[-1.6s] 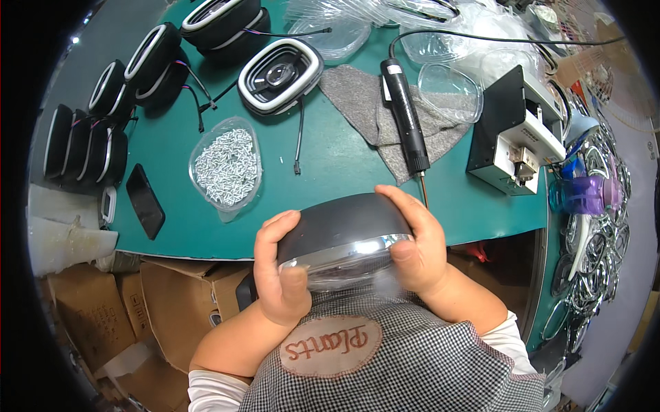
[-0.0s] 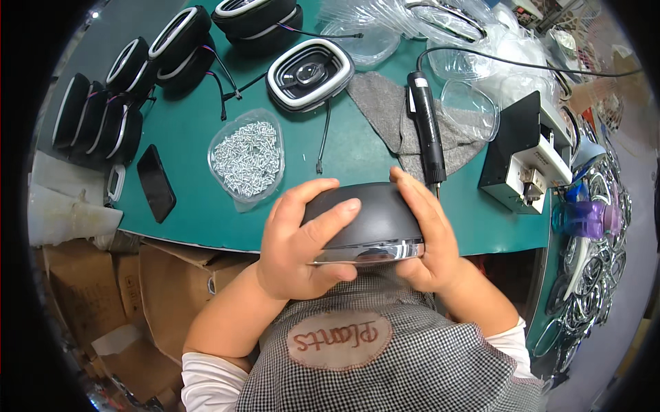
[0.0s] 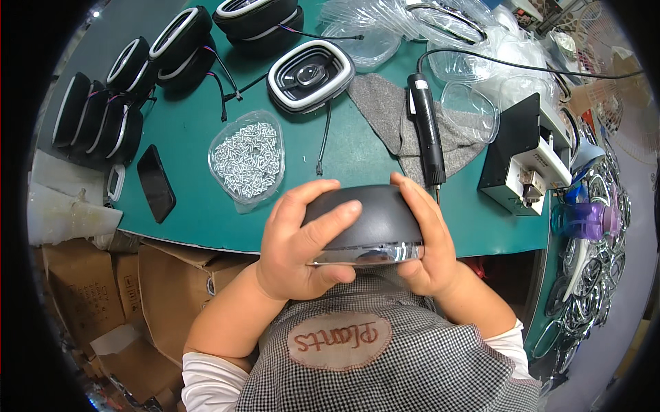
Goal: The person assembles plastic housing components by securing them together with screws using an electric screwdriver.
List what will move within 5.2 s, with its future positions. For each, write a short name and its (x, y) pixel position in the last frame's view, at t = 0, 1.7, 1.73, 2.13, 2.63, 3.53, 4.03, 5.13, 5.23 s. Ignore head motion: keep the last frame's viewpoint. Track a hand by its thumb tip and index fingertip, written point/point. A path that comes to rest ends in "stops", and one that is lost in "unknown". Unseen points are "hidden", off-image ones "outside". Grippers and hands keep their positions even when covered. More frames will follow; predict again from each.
black lamp housing with chrome rim: (364, 226) (373, 242) (374, 241) (380, 242) (370, 239) (361, 226) (373, 243) (405, 227) (404, 226)
left hand: (366, 285)/(363, 208) (386, 291)/(387, 235) (387, 291)/(389, 237) (393, 293)/(362, 194) (373, 286)/(338, 195) (294, 171)/(326, 163) (355, 322)/(323, 223) (405, 327)/(360, 197) (401, 319)/(347, 194)
right hand: (391, 287)/(396, 192) (380, 293)/(388, 216) (381, 291)/(389, 217) (381, 290)/(402, 197) (401, 278)/(399, 196) (432, 217)/(407, 173) (436, 180)/(378, 193) (487, 195)/(422, 161) (480, 196)/(414, 164)

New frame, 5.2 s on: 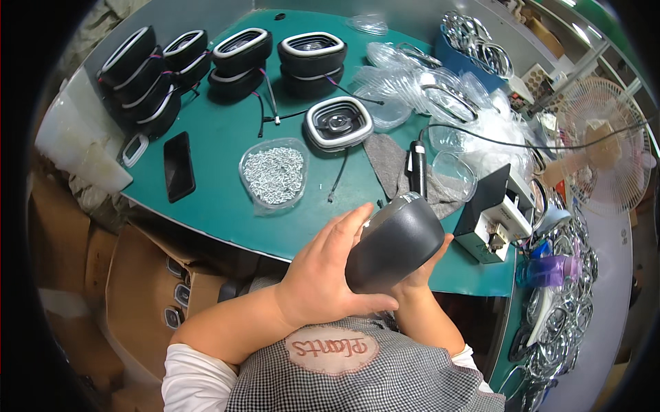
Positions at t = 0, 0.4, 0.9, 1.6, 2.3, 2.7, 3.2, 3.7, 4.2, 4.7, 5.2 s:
black lamp housing with chrome rim: (395, 244) (292, 246) (163, 297) hidden hidden hidden hidden hidden hidden hidden hidden
black lamp housing with white ring: (311, 51) (311, 51) (311, 51) (311, 51) (312, 56) (333, 44) (381, 236) (365, 237) (364, 239) stops
left hand: (388, 313)/(366, 204) (282, 315)/(229, 221) (172, 305)/(146, 304) (170, 178)/(163, 164) (305, 52)/(297, 64) (300, 44)/(304, 49) (347, 240)/(344, 199) (342, 235)/(337, 197) (339, 239)/(337, 201) (340, 244)/(340, 204) (342, 243)/(342, 201)
right hand: (453, 234)/(406, 206) (367, 280)/(348, 217) (386, 243)/(369, 213) (374, 231)/(369, 219) (356, 246)/(352, 232) (358, 242)/(354, 227) (419, 254)/(425, 205) (427, 222)/(438, 194) (456, 130)/(459, 128) (456, 114)/(461, 101) (495, 92)/(488, 94)

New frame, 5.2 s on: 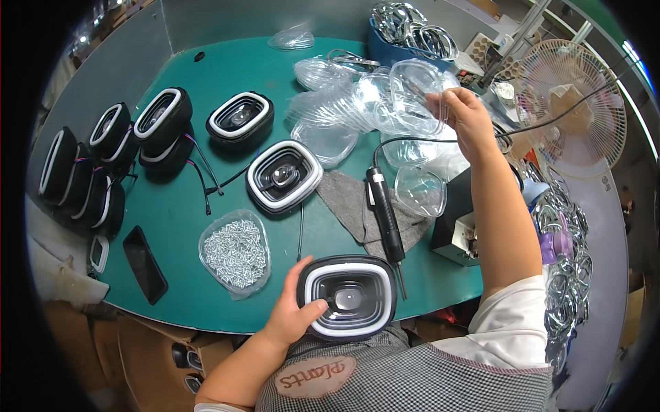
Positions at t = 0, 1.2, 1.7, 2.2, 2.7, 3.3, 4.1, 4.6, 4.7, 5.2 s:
clear plastic lens cover: (418, 97) (354, 283) (351, 287) (350, 290) (353, 307) (342, 312) (343, 295) (368, 256) (386, 218) (384, 231)
left hand: (325, 305)/(311, 259) (294, 276)/(309, 256) (330, 295)/(308, 258) (328, 300)/(305, 261) (320, 321)/(300, 270) (280, 311)/(284, 279) (298, 286)/(302, 264) (298, 287)/(305, 263) (331, 299)/(302, 263) (329, 300)/(302, 263)
right hand: (447, 91)/(438, 93) (347, 251)/(342, 245) (340, 259)/(337, 245) (396, 268)/(389, 229) (392, 313)/(393, 254) (364, 327)/(385, 265) (359, 334)/(350, 256) (378, 309)/(366, 218) (377, 259)/(395, 184) (388, 241)/(357, 201)

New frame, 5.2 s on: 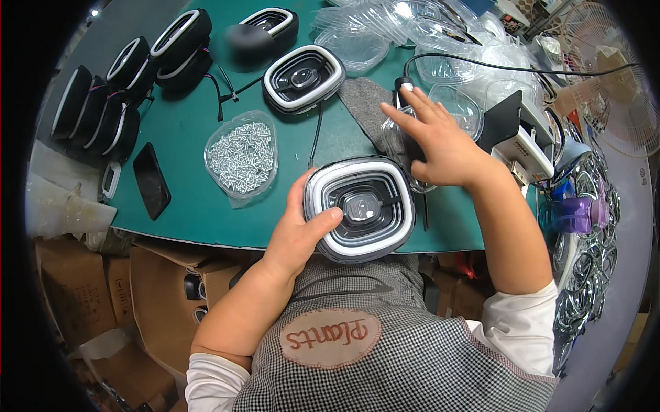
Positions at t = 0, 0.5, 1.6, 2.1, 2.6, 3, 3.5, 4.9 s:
black lamp housing with white ring: (360, 209) (361, 210) (360, 210) (362, 223) (359, 223) (356, 228) (358, 216) (364, 219)
clear plastic lens cover: (415, 149) (452, 158) (368, 209) (365, 231) (359, 240) (361, 248) (361, 222) hidden
left hand: (339, 212)/(316, 172) (341, 211)/(320, 174) (347, 219)/(319, 177) (341, 250)/(316, 182) (333, 251)/(305, 188) (333, 257)/(306, 191) (345, 241)/(307, 168) (329, 220)/(326, 175)
right hand: (417, 159)/(386, 106) (465, 157)/(470, 124) (401, 191)/(420, 171) (401, 225)/(407, 172) (390, 258)/(408, 185) (385, 274)/(412, 190) (395, 239)/(413, 173) (390, 240)/(409, 165)

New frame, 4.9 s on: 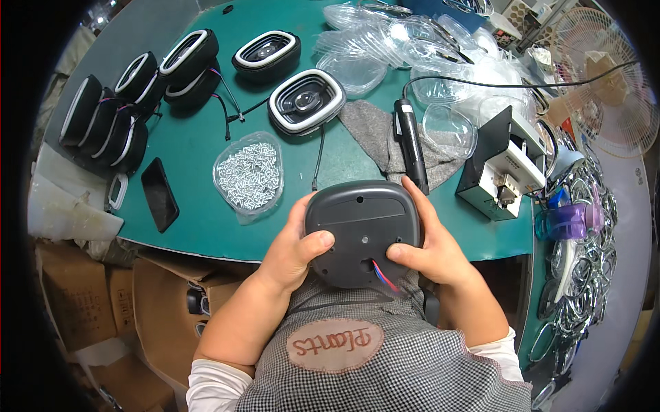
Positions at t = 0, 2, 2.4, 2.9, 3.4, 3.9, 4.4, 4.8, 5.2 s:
black lamp housing with white ring: (363, 233) (353, 220) (353, 220) (353, 220) (364, 225) (374, 229) (376, 230) stops
black electric screwdriver: (411, 146) (537, 178) (488, 219) (488, 229) (522, 230) (474, 246) (483, 254) (431, 279) (382, 294)
small silver screw: hidden hidden (325, 233) (335, 230) (348, 227) (332, 210) (339, 231) (321, 251) (307, 252)
left hand: (331, 233)/(327, 193) (247, 176)/(246, 173) (314, 231)/(326, 229) (331, 247)/(343, 248) (343, 219)/(313, 185) (366, 226)/(339, 189) stops
right hand: (388, 252)/(404, 182) (578, 182)/(557, 118) (580, 309)/(564, 177) (581, 293)/(555, 191) (598, 307)/(586, 191) (522, 359)/(547, 221) (537, 341)/(557, 233) (494, 340)/(502, 284) (449, 332)/(449, 299)

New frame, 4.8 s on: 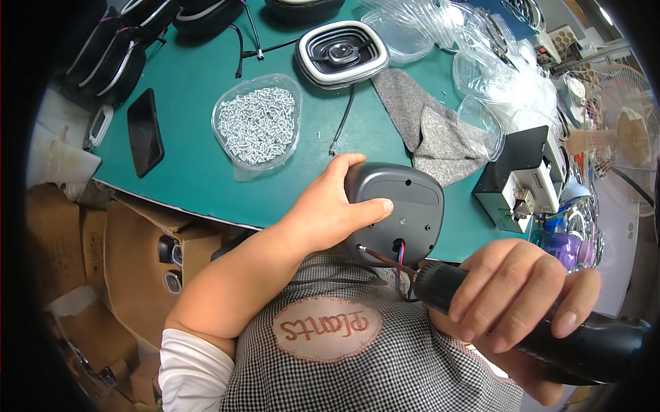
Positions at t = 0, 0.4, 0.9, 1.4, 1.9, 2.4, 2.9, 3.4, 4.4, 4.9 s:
black electric screwdriver: (531, 321) (509, 336) (451, 344) (472, 341) (551, 326) (557, 325) (555, 322) (562, 326) (532, 296) (527, 289)
small silver screw: (362, 248) (347, 248) hidden hidden hidden hidden hidden hidden hidden hidden
left hand: (383, 207)/(356, 161) (389, 207)/(360, 161) (390, 209)/(361, 164) (391, 208)/(358, 162) (260, 137)/(252, 130) (360, 237)/(357, 230) (407, 289)/(407, 277) (419, 261)/(425, 208) (408, 263)/(433, 211) (410, 264)/(434, 212)
right hand: (541, 370)/(564, 324) (515, 365)/(527, 336) (408, 348)/(398, 324) (456, 368)/(461, 333) (536, 401)/(585, 319) (579, 372)/(600, 320) (583, 356)/(595, 312) (583, 365)/(599, 315) (513, 361)/(524, 275) (521, 354)/(528, 271)

